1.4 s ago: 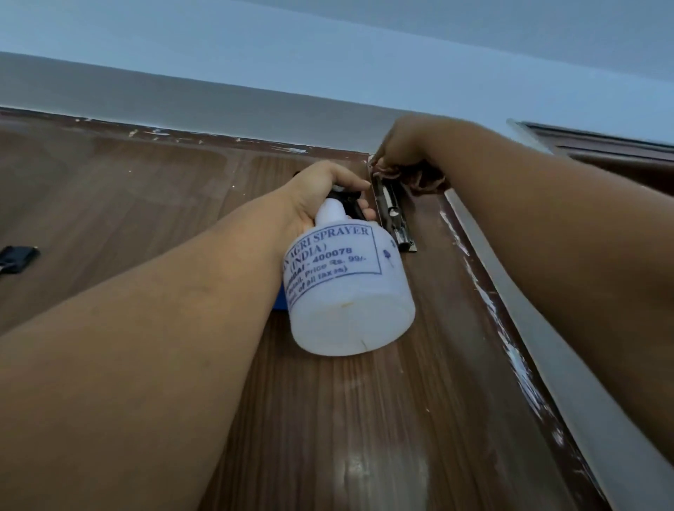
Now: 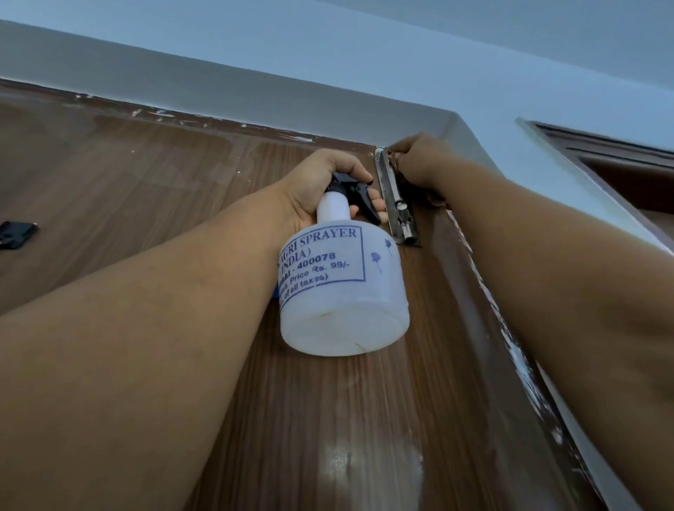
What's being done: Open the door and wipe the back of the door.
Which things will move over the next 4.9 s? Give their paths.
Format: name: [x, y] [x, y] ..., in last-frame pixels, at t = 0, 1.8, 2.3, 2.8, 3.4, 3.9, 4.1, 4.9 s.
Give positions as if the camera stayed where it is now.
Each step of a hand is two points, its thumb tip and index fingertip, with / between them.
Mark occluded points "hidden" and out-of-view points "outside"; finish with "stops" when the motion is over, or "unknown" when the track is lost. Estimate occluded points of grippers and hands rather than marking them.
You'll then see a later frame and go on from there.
white spray bottle with black trigger: [341, 270] hidden [280, 312] [341, 328] [324, 296] [334, 276] [336, 270] [325, 260]
red checkered cloth: [423, 194] hidden outside [486, 315] [416, 212] [426, 211] [463, 136] [402, 169]

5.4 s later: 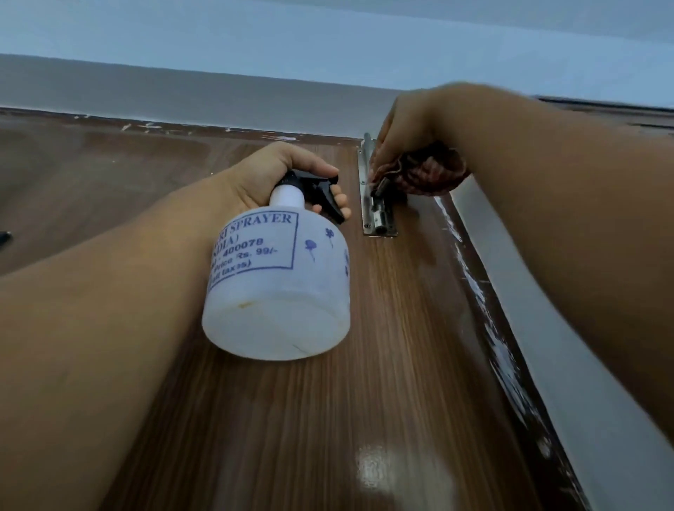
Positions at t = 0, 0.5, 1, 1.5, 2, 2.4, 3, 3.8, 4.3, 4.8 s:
white spray bottle with black trigger: [279, 266] [303, 276] [317, 267] [294, 271] [297, 276] [298, 280] [299, 277] [305, 289] [316, 281] [314, 287]
red checkered cloth: [427, 173] [399, 185] [395, 164] [428, 166] [417, 183] [418, 178] [435, 181] [448, 297] [411, 219] [386, 165]
left hand: [333, 177]/[337, 188] [335, 187]/[334, 197] [332, 184]/[331, 188] [340, 189]/[335, 192] [336, 187]/[331, 196] [339, 189]/[331, 196] [335, 185]/[329, 194] [335, 179]/[329, 189] [317, 153]/[318, 175] [330, 160]/[332, 191]
right hand: [369, 168]/[380, 161] [358, 149]/[359, 139] [364, 131]/[371, 126] [397, 165]/[413, 171] [384, 152]/[384, 149] [389, 156]/[382, 155] [385, 163]/[378, 155] [397, 233]/[399, 225] [356, 181]/[362, 186] [357, 135]/[360, 131]

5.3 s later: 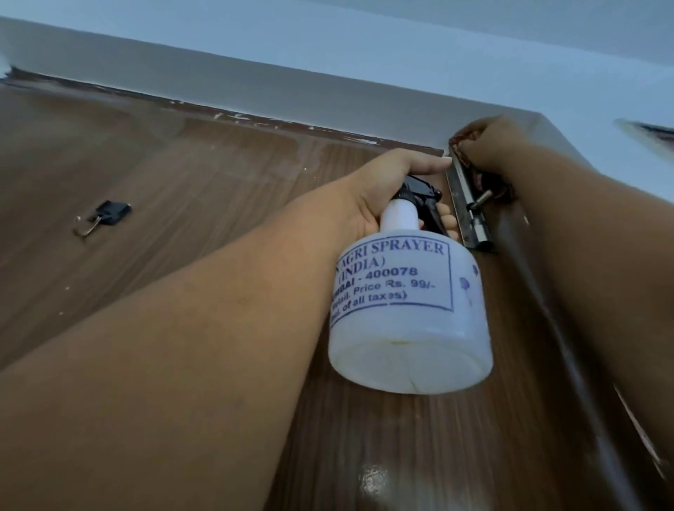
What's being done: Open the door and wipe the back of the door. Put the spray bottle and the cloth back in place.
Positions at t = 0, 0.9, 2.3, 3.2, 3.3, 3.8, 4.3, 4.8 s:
white spray bottle with black trigger: [408, 295] [419, 325] outside hidden hidden hidden hidden hidden
red checkered cloth: [493, 181] [527, 348] outside hidden hidden hidden hidden hidden
left hand: [451, 171]/[448, 208] [462, 180]/[453, 203] outside unknown
right hand: [462, 139]/[458, 136] [495, 257]/[491, 237] outside unknown

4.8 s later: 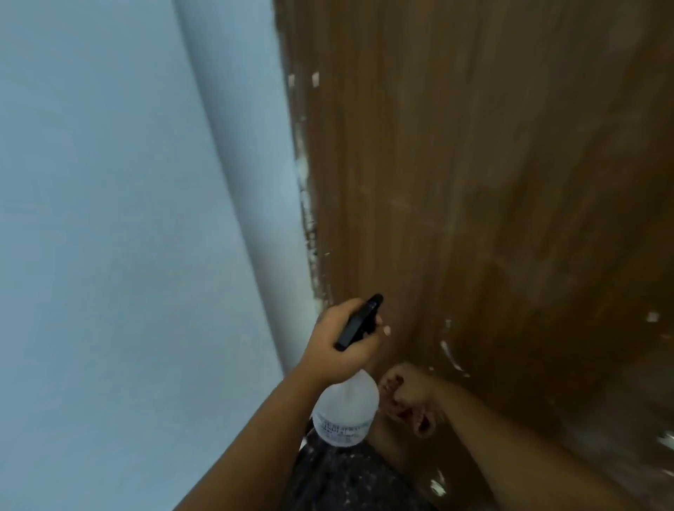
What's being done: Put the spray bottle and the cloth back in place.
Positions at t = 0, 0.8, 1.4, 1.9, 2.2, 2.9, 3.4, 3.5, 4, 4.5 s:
white spray bottle with black trigger: [348, 395] outside hidden hidden hidden hidden hidden hidden hidden hidden
red checkered cloth: [405, 407] outside hidden hidden hidden hidden hidden hidden hidden hidden
left hand: [387, 327]/[377, 326] outside unknown
right hand: [406, 399]/[386, 399] outside unknown

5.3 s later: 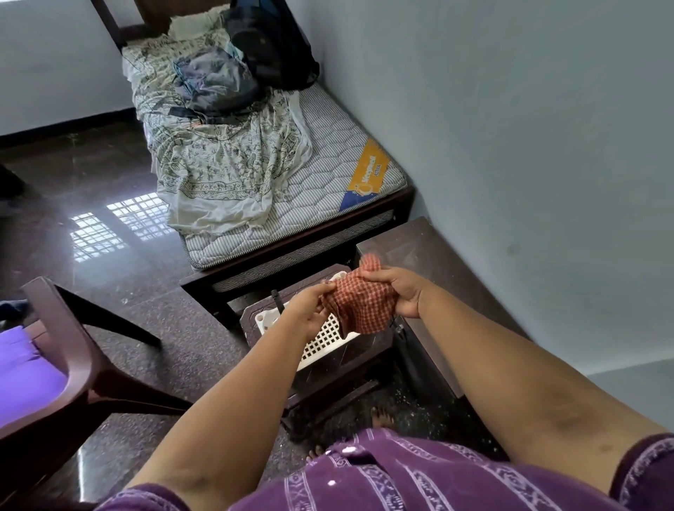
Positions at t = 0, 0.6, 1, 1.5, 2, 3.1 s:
red checkered cloth: [363, 299] [353, 307] [352, 307] [362, 290] [359, 340] [345, 333]
left hand: [336, 291]/[336, 286] [349, 294]/[357, 253] [334, 290]/[338, 290] [319, 304]/[329, 302] [332, 358]/[332, 355] [320, 362]/[310, 365]
right hand: [361, 278]/[353, 280] [350, 283]/[346, 274] [374, 299]/[375, 300] [382, 270]/[374, 277] [380, 321]/[380, 324] [381, 309]/[379, 295]

